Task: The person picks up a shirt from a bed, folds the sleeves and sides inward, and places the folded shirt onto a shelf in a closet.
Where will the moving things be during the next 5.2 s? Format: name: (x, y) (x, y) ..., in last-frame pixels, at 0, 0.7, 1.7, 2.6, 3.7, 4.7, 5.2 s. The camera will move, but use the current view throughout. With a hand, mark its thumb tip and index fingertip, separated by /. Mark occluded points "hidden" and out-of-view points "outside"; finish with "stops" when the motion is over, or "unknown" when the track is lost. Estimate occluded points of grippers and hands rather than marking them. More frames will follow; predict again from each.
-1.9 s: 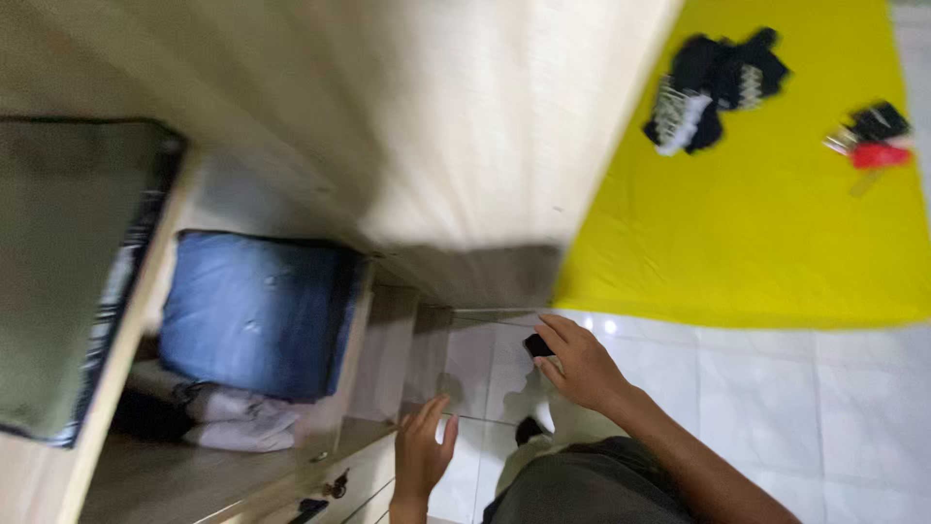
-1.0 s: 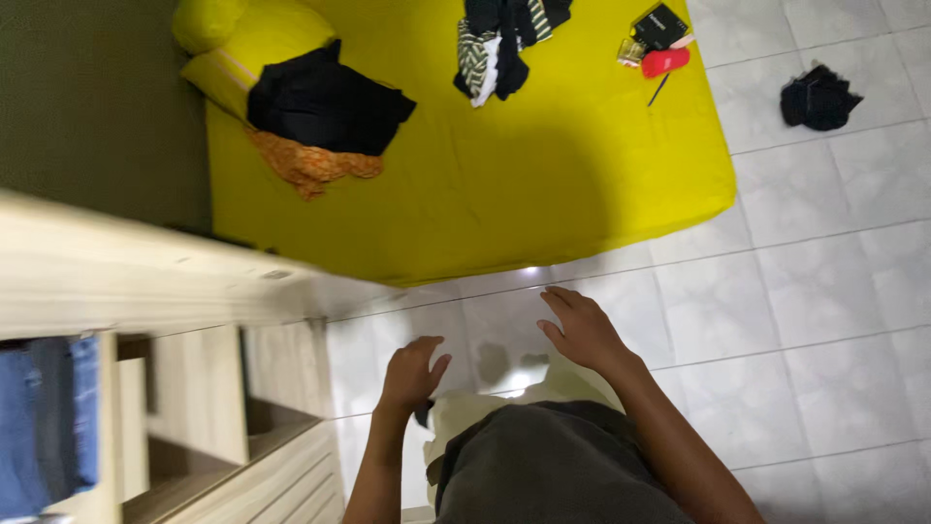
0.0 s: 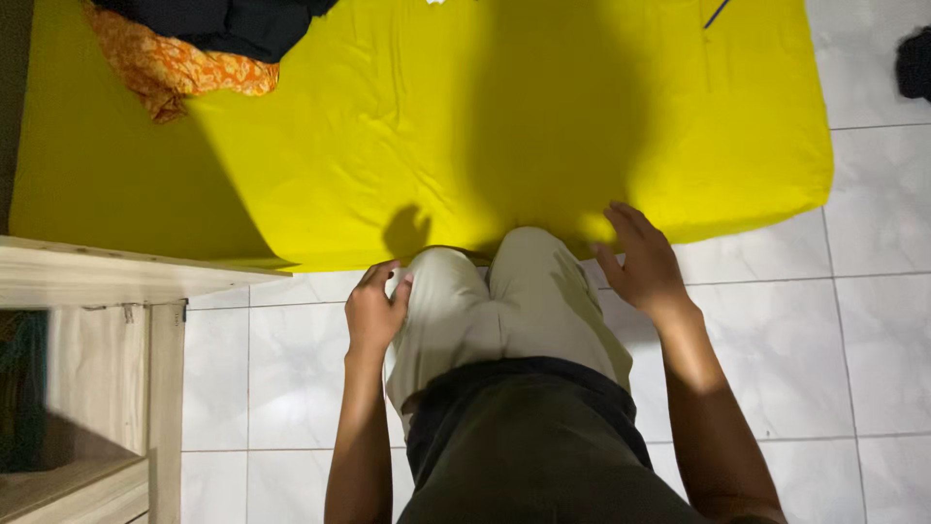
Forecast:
green striped polo shirt: (433, 1) (433, 1) (463, 37) (450, 190) (474, 291) (496, 286) (491, 262)
black T-shirt with red and white print: outside outside outside (505, 134) (503, 238) outside outside
left hand: (408, 277)/(396, 264) (445, 82)/(434, 54) (456, 29)/(451, 18) (477, 254)/(467, 241) (447, 230)/(443, 227) (446, 243)/(454, 260) (448, 218)/(461, 222)
right hand: (597, 248)/(609, 213) (490, 46)/(497, 13) (468, 15)/(465, 1) (484, 240)/(485, 239) (525, 278)/(522, 264) outside (497, 252)/(493, 256)

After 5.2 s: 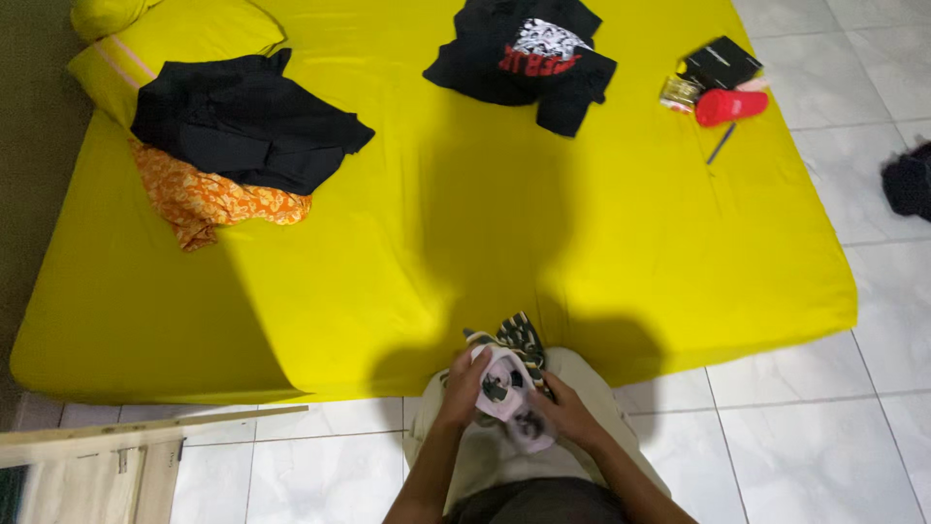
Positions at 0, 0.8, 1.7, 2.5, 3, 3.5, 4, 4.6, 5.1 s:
green striped polo shirt: (509, 371) (615, 351) (534, 374) (528, 354) (521, 361) (632, 380) (611, 397) (572, 394) (572, 379)
left hand: (483, 348)/(495, 350) (459, 333)/(452, 321) (460, 342)/(477, 328) (464, 320)/(510, 307) (457, 324)/(499, 308) (503, 350)/(538, 353) (555, 391)/(535, 358) (528, 436)/(510, 447) (571, 432)/(563, 415)
right hand: (535, 383)/(527, 384) (758, 356)/(758, 362) (611, 388)/(601, 366) (598, 391)/(604, 359) (593, 380)/(586, 370) (734, 343)/(738, 344) (674, 382)/(676, 390) (668, 382)/(677, 372) (605, 400)/(613, 412)

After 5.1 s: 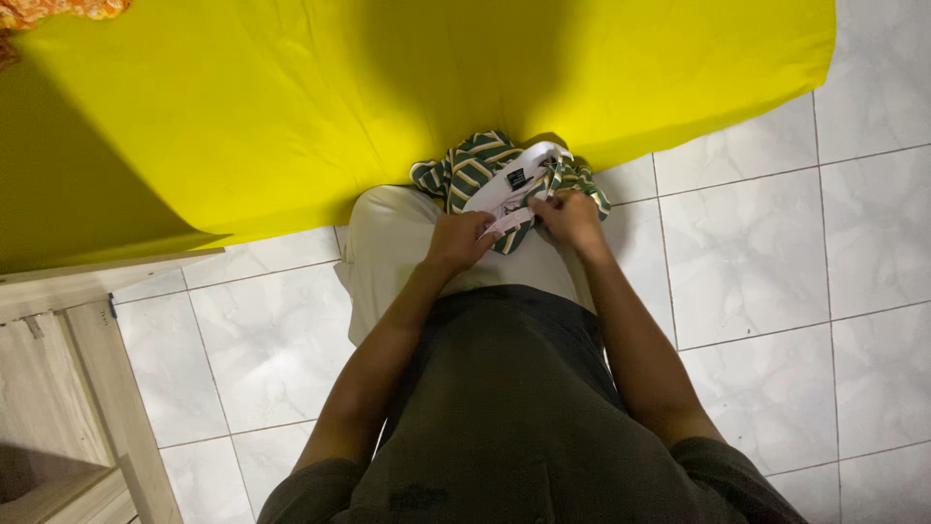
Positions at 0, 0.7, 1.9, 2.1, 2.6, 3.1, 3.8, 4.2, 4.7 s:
left hand: (501, 236)/(493, 221) (504, 230)/(503, 222) (505, 234)/(504, 229) (504, 227)/(498, 222) (505, 229)/(498, 230) (496, 228)/(493, 227) (494, 226)/(493, 232) (491, 220)/(492, 224) (518, 239)/(515, 235)
right hand: (539, 201)/(548, 212) (540, 213)/(535, 208) (516, 228)/(518, 224) (515, 228)/(517, 224) (518, 225)/(520, 225) (511, 229)/(505, 227) (531, 213)/(528, 217) (533, 198)/(527, 212) (534, 203)/(535, 206)

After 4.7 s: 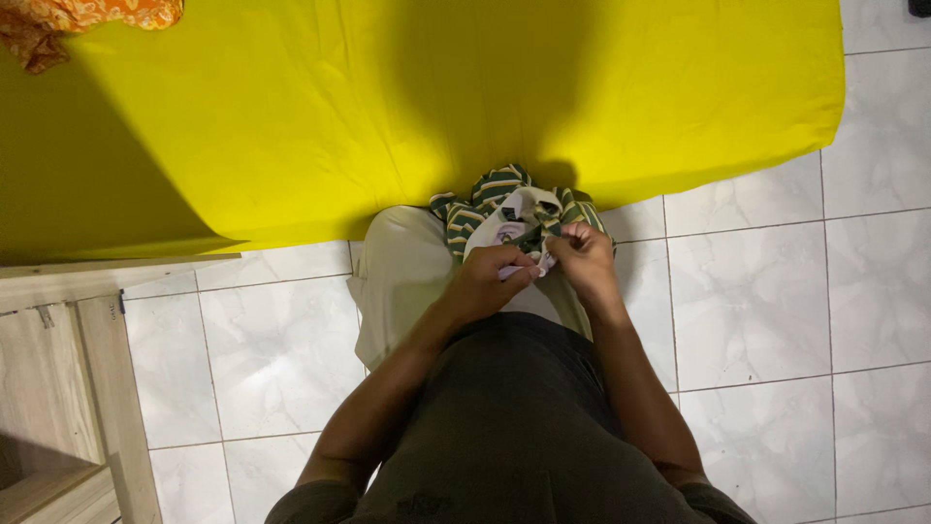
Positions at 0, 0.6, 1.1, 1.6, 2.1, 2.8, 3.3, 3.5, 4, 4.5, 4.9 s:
green striped polo shirt: (518, 215) (520, 218) (525, 220) (530, 221) (536, 222) (525, 224) (513, 238) (514, 237) (530, 247) (529, 250) (536, 256)
left hand: (535, 273)/(531, 268) (528, 259)/(523, 256) (521, 260)/(512, 254) (514, 253)/(516, 242) (509, 245)/(506, 247) (495, 268)/(487, 268) (489, 300)/(475, 313) (480, 298)/(466, 309) (458, 315)/(456, 311) (468, 277)/(475, 260) (479, 319)/(465, 303)
right hand: (550, 239)/(551, 241) (546, 251)/(539, 243) (532, 264)/(530, 255) (529, 246)/(524, 241) (527, 246)/(519, 238) (527, 257)/(531, 257) (552, 206)/(550, 176) (551, 203)/(540, 188) (627, 285)/(622, 291) (591, 299)/(591, 290) (653, 302)/(652, 301)

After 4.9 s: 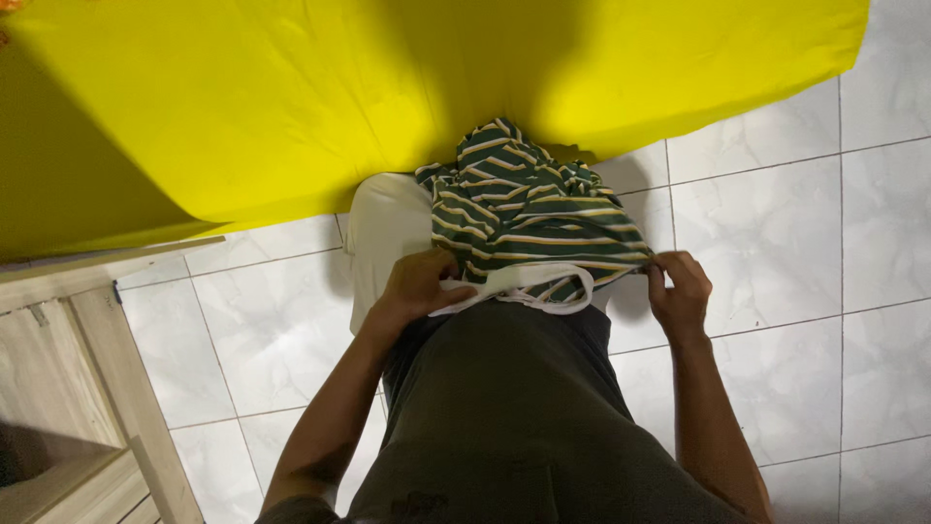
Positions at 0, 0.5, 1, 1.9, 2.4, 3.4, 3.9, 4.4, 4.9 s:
green striped polo shirt: (527, 221) (540, 226) (540, 223) (539, 213) (542, 211) (602, 73) outside outside outside
left hand: (469, 293)/(454, 277) (468, 257)/(473, 244) (469, 253)/(479, 219) (457, 160)/(456, 155) (473, 194)/(486, 174) outside unknown
right hand: (653, 262)/(652, 261) (691, 287)/(691, 287) (688, 287)/(689, 287) (680, 276)/(677, 274) (671, 277)/(671, 270) outside outside outside outside

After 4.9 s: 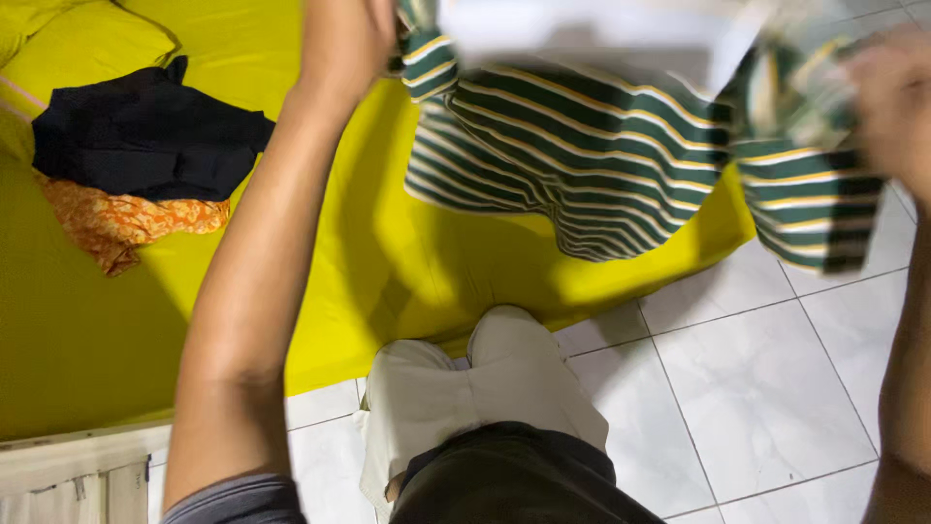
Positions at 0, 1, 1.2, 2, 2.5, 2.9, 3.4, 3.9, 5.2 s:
green striped polo shirt: (589, 138) (643, 114) (693, 69) (418, 181) (431, 226) (437, 210) (449, 208) (473, 196) (450, 203)
left hand: outside/(378, 1) outside outside (296, 83)/(292, 97) (323, 161)/(326, 156) (494, 130)/(492, 114) (512, 111)/(505, 108) (534, 103)/(531, 85) (319, 129)/(314, 131)
right hand: (808, 98)/(803, 100) (917, 68)/(923, 81) (876, 98)/(893, 110) (327, 276)/(341, 283) (415, 275)/(416, 273) (559, 273)/(573, 273) (570, 282)/(569, 283) (608, 262)/(617, 266) (546, 98)/(547, 96)

